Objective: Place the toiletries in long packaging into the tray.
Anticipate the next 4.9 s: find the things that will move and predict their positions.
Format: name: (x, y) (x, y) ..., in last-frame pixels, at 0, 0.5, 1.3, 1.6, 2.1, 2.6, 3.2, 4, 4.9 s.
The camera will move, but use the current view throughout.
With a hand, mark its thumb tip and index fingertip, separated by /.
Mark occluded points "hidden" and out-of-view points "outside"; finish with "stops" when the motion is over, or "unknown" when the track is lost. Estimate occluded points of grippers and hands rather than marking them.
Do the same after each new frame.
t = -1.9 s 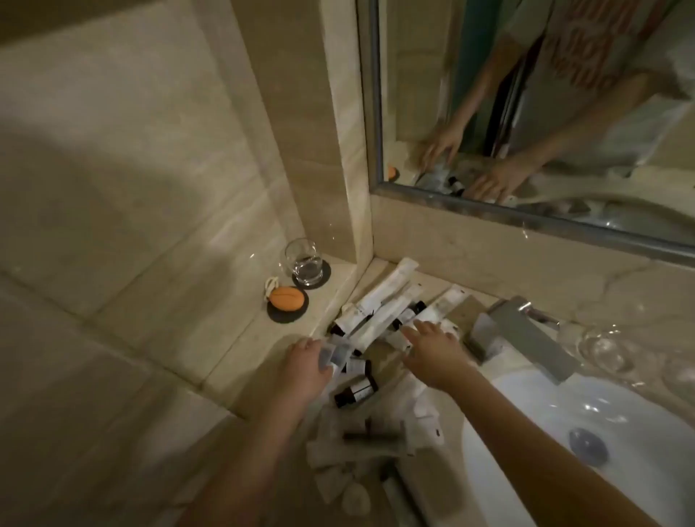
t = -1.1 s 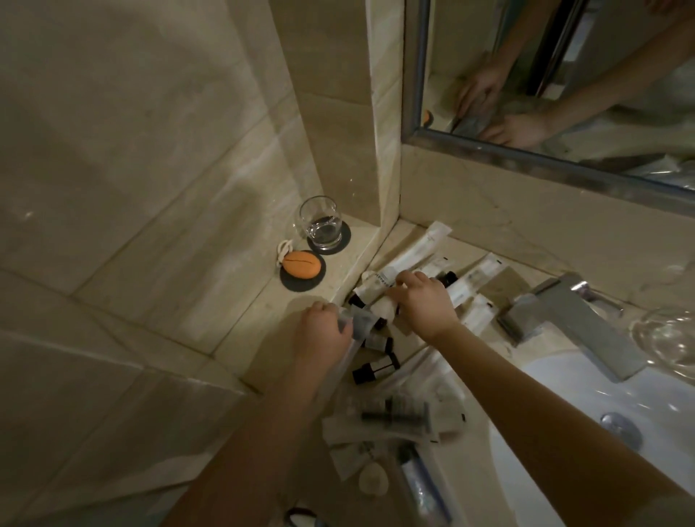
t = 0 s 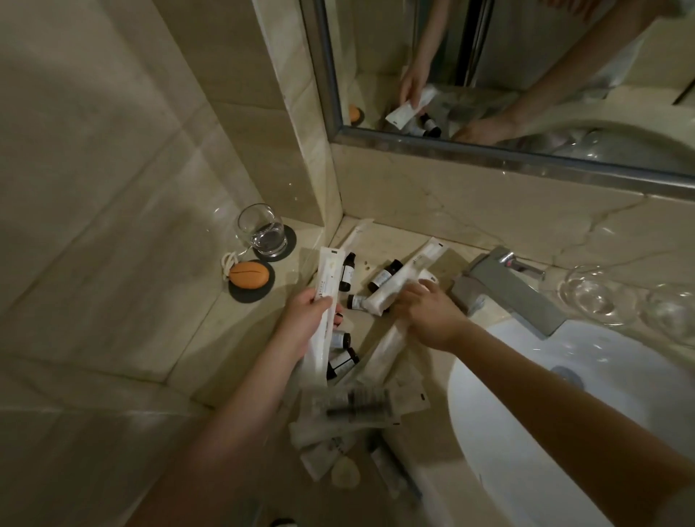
long white toiletry packet: (324, 315) (346, 312) (690, 473) outside outside outside outside outside outside
long white toiletry packet: (399, 334) (457, 321) outside outside outside outside outside hidden outside
left hand: (330, 299)/(333, 292) (356, 295)/(367, 284) outside outside outside outside outside outside outside
right hand: (406, 319)/(388, 304) (447, 320)/(450, 291) outside outside outside outside outside outside outside

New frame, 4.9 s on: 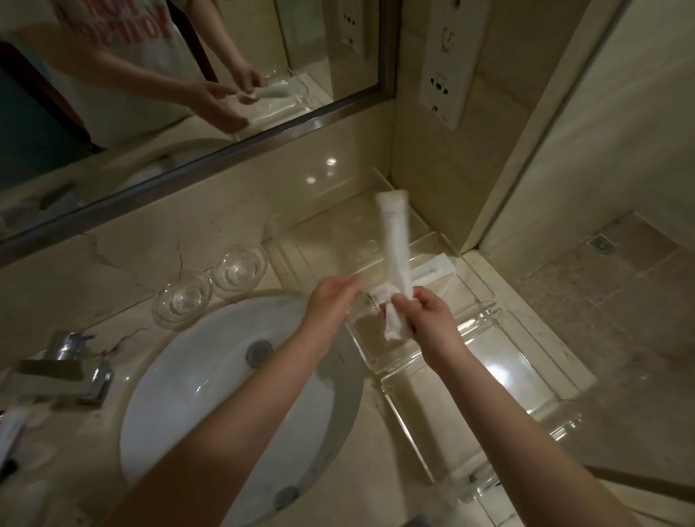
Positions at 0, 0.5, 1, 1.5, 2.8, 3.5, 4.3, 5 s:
long white toiletry packet: (396, 264) (422, 299) (412, 293) (396, 278) hidden hidden hidden hidden
left hand: (360, 278)/(358, 283) (376, 321)/(376, 328) (362, 333)/(359, 314) (369, 312)/(372, 287) outside outside outside outside
right hand: (390, 300)/(390, 303) (444, 279)/(448, 280) (434, 290)/(445, 267) (412, 285)/(406, 259) outside/(63, 518) outside outside outside

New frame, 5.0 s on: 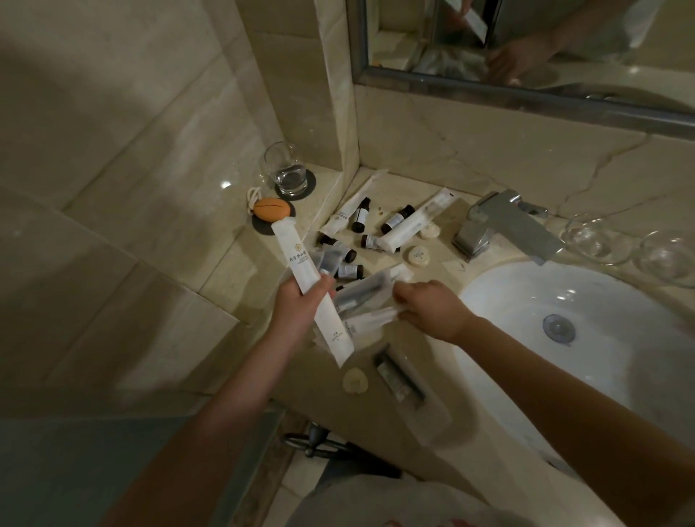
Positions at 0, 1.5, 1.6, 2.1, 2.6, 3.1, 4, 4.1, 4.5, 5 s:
long white toiletry packet: (313, 290) outside outside outside outside outside outside stops
long white toiletry packet: (369, 322) outside outside outside outside stops
left hand: (330, 276)/(333, 286) outside outside outside outside outside outside outside outside outside
right hand: (398, 310)/(395, 299) outside outside outside outside outside outside outside outside outside

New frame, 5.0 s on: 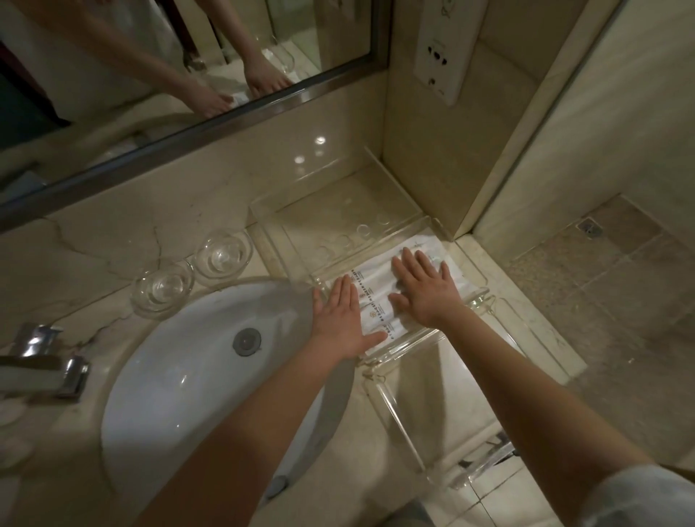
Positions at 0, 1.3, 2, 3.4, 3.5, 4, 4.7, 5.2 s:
long white toiletry packet: hidden outside outside (267, 403) (308, 394) (426, 376) (442, 346) (442, 346)
long white toiletry packet: outside outside outside (230, 318) (280, 306) (377, 298) (386, 321) (466, 343)
left hand: (385, 330)/(351, 278) outside outside (176, 410)/(164, 420) (229, 400)/(218, 403) (363, 356)/(351, 370) (377, 357)/(387, 361) (416, 377)/(413, 353)
right hand: (390, 291)/(395, 256) outside outside (272, 422)/(291, 417) (316, 415)/(332, 410) (437, 374)/(470, 382) (444, 327)/(464, 302) (505, 343)/(504, 341)

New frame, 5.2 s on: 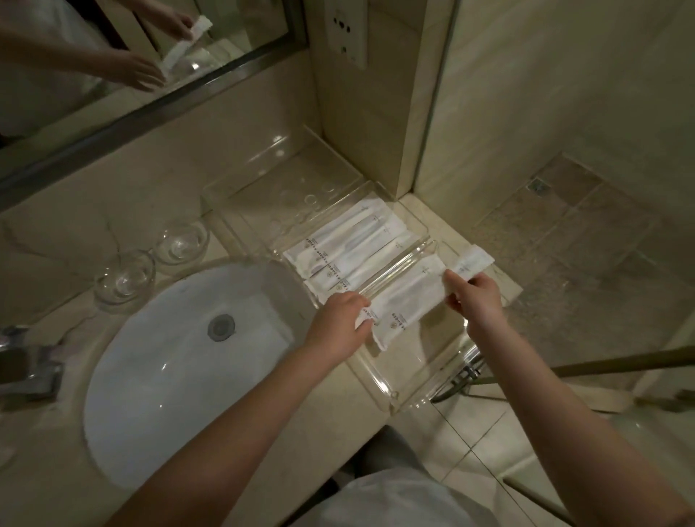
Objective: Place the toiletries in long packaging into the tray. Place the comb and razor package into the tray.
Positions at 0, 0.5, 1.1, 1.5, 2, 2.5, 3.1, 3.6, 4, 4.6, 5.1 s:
long white toiletry packet: (428, 297) (412, 306) stops
left hand: (370, 317)/(367, 298) (375, 341)/(382, 318) (375, 338)/(384, 317) (301, 336)/(304, 319) (36, 526)/(30, 507) outside outside outside outside outside outside
right hand: (444, 275)/(445, 275) (419, 299)/(446, 275) (409, 307)/(425, 273) (342, 314)/(343, 276) (104, 474)/(99, 455) outside outside outside outside outside outside

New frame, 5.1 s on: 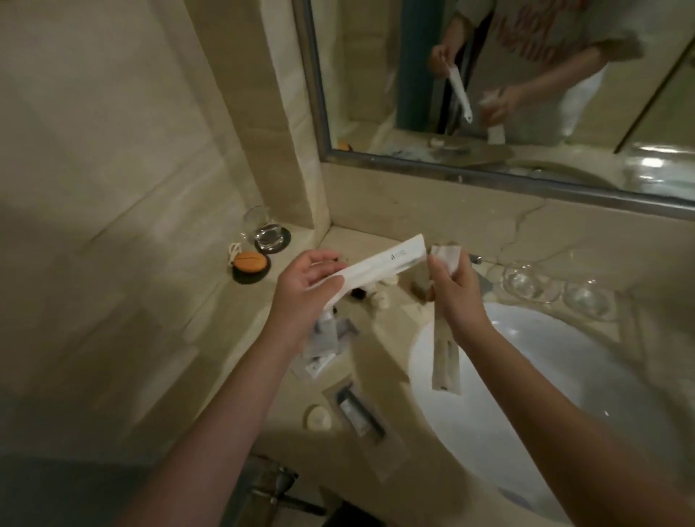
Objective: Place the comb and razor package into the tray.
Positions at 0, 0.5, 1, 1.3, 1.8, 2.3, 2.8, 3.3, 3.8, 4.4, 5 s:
long white toiletry packet: (367, 272) (597, 379) outside outside outside outside outside outside stops
long white toiletry packet: (446, 319) (630, 417) outside outside outside outside outside outside outside outside outside
left hand: (341, 279)/(340, 255) (561, 382)/(575, 373) outside outside outside outside outside outside outside outside outside
right hand: (430, 256)/(431, 260) (627, 349)/(624, 361) outside outside outside outside outside outside outside outside outside

